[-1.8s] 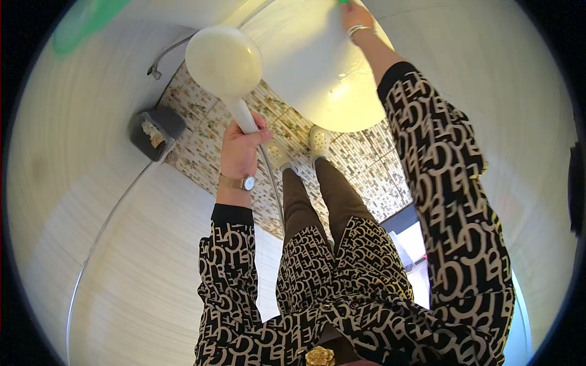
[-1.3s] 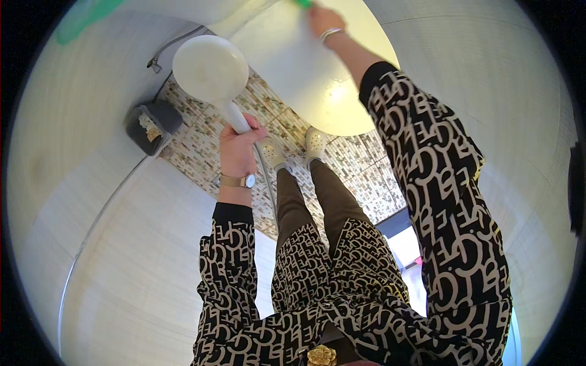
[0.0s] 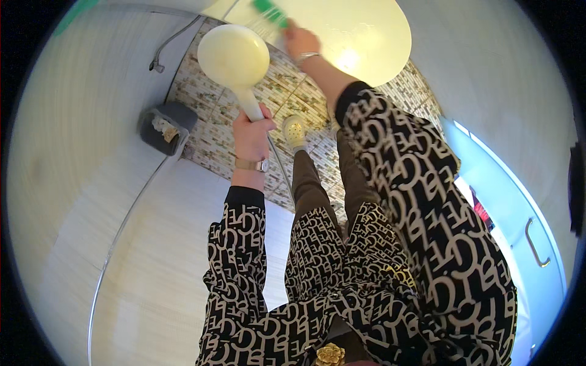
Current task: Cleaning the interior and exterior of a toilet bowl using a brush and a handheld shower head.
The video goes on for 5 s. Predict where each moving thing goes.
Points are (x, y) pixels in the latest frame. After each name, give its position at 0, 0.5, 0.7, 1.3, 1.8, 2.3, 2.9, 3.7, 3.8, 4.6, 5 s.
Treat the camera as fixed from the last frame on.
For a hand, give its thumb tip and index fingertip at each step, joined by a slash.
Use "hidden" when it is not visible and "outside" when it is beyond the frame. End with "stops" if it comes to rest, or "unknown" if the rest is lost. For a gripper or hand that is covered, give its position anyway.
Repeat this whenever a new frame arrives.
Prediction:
white handheld shower head: (234, 60) (274, 68) (272, 73) (292, 75) (261, 33) (186, 36) (185, 46) (191, 104) (198, 100) (216, 33) (220, 24)
green scrub brush: (273, 14) (313, 33) (308, 33) (356, 32) (391, 35) (365, 10) outside hidden hidden hidden hidden
left hand: (276, 123)/(267, 114) (293, 127)/(288, 121) (287, 133)/(284, 125) (298, 129)/(298, 122) (292, 96)/(287, 87) (238, 83)/(230, 77) (231, 80)/(221, 76) (198, 89)/(190, 80) (206, 84)/(197, 74) (208, 60)/(198, 47) (213, 59)/(202, 46)
right hand: (292, 30)/(297, 28) (316, 50)/(322, 45) (313, 56)/(319, 49) (304, 86)/(311, 72) (385, 40)/(384, 45) (367, 25)/(370, 22) outside unknown

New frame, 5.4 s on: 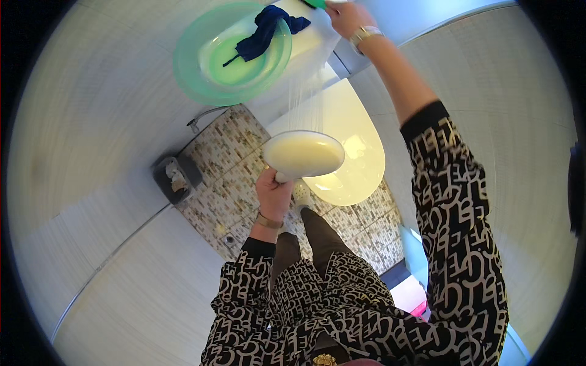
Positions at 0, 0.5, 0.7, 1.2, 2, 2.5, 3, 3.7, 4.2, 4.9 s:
white handheld shower head: (302, 155) (316, 161) (322, 163) (305, 171) (274, 141) (263, 154) (267, 150) (224, 160) (253, 167) (265, 171)
green scrub brush: (318, 4) (305, 12) (327, 13) (287, 3) outside outside (281, 30) (224, 64) (369, 74) (338, 100)
translucent green plastic basin: (233, 54) (233, 54) (233, 54) (243, 31) (321, 5) (311, 4) (356, 88) stops
dark blue cloth: (266, 32) (266, 32) (266, 32) (268, 29) (347, 14) (327, 17) (337, 82) stops
left hand: (291, 174)/(289, 166) (300, 174)/(298, 165) (299, 176)/(298, 164) (279, 183)/(277, 172) (266, 176)/(264, 166) (256, 185)/(256, 174) (261, 181)/(257, 168) (248, 180)/(245, 180) (256, 191)/(252, 185) (273, 189)/(272, 184)
right hand: (323, 12)/(327, 2) (334, 25)/(332, 20) (334, 27)/(339, 25) (292, 27)/(303, 27) (366, 17)/(368, 21) (356, 13)/(368, 21) (308, 51)/(301, 37) (256, 78)/(245, 63) (364, 82)/(369, 79) (343, 116)/(341, 106)

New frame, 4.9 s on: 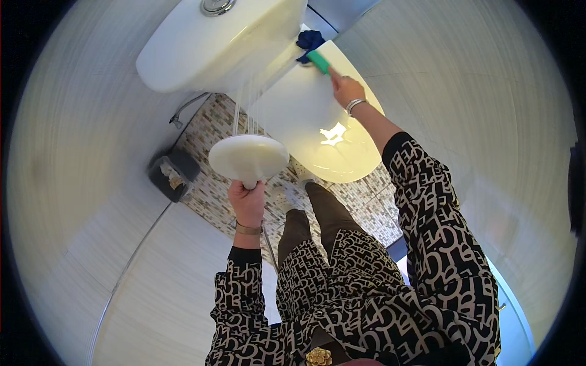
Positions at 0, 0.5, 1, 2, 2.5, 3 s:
white handheld shower head: (248, 159) (243, 160) (245, 166) (213, 146) (216, 181) (208, 210)
green scrub brush: (321, 63) (296, 59) (327, 93) (304, 90) (298, 106) (298, 106)
translucent green plastic basin: (338, 46) (338, 46) (338, 46) (338, 46) (338, 46) (318, 51)
left hand: (260, 178)/(257, 173) (255, 180)/(253, 178) (255, 186)/(251, 183) (249, 169)/(243, 166) (246, 187)/(241, 185) (252, 196)/(246, 196)
right hand: (335, 79)/(332, 68) (309, 72)/(306, 67) (341, 113)/(337, 93) (313, 125)/(309, 101) (336, 77)/(334, 68) (342, 62)/(341, 47)

